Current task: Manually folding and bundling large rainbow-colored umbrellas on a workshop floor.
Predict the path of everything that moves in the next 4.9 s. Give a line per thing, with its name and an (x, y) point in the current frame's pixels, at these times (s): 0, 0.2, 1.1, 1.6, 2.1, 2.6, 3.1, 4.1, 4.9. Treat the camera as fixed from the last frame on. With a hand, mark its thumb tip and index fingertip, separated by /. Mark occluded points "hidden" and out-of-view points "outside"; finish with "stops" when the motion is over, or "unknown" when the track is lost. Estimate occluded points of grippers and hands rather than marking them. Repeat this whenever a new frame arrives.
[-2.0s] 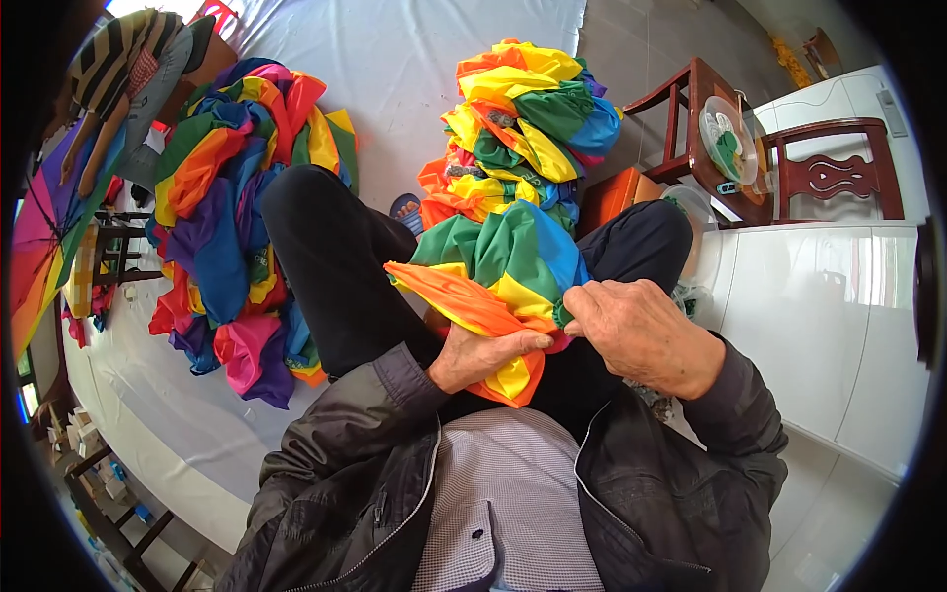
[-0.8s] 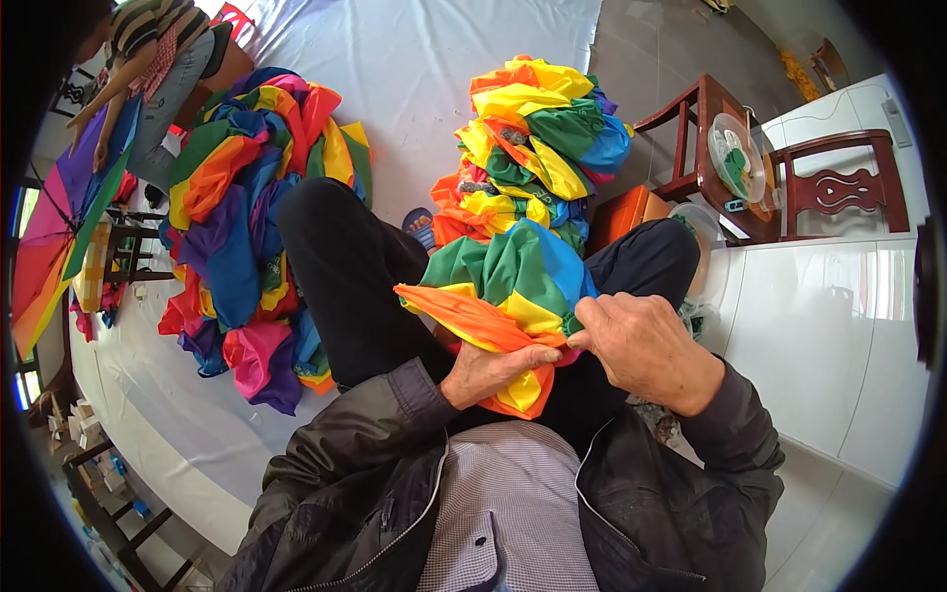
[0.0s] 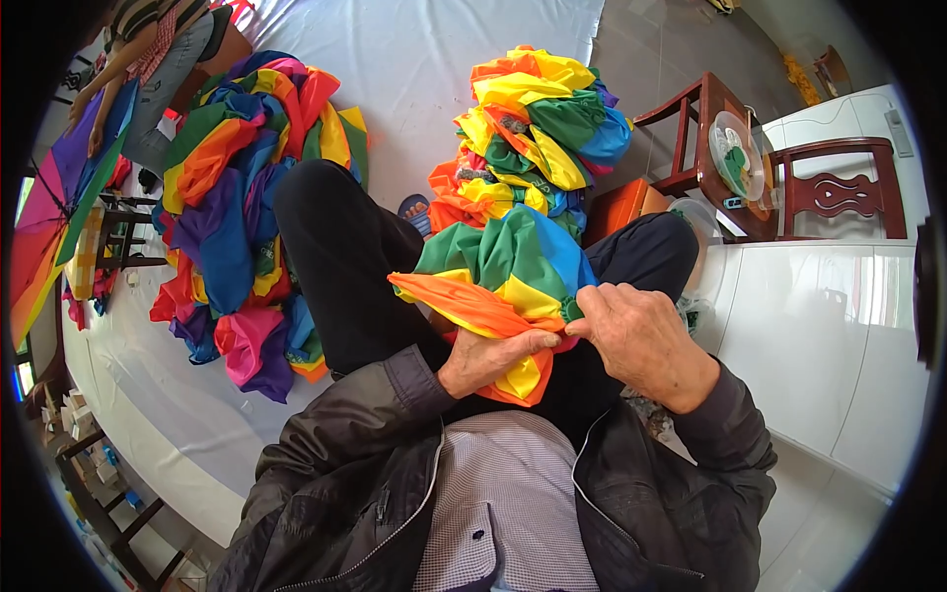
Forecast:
right hand: (577, 325)/(604, 321) (580, 324)/(599, 316) (582, 324)/(593, 317) (578, 327)/(597, 321) (582, 324)/(599, 317) (583, 326)/(598, 322) (578, 319)/(604, 320) (586, 319)/(594, 321) (539, 302)/(563, 264)

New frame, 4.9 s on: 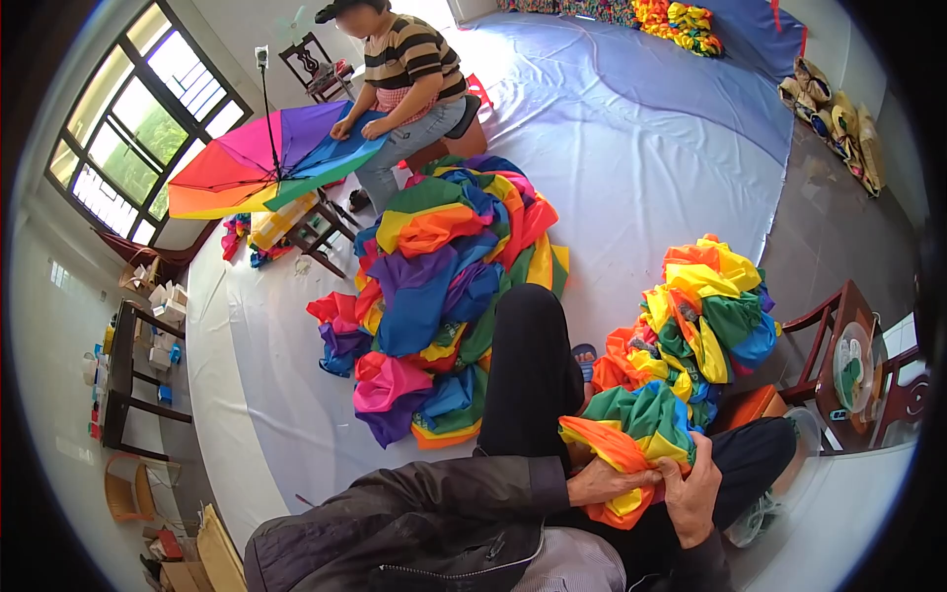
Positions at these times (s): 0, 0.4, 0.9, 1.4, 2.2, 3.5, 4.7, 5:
rainbow umbrella canopy fabric: (630, 441) (634, 442) (635, 440) (635, 438) (668, 432) (664, 402) (689, 409) (686, 411)
left hand: (654, 479)/(659, 460) (652, 474)/(659, 448) (649, 471)/(657, 441) (642, 471)/(643, 449) (609, 444)/(618, 427) (656, 435)/(651, 414) (608, 363)/(636, 369) (605, 373)/(628, 378)
right hand: (663, 457)/(690, 436) (667, 452)/(692, 433) (668, 446)/(691, 430) (677, 445)/(692, 429) (740, 432)/(747, 419) (698, 434)/(718, 417) (789, 421)/(799, 408) (795, 423)/(803, 410)

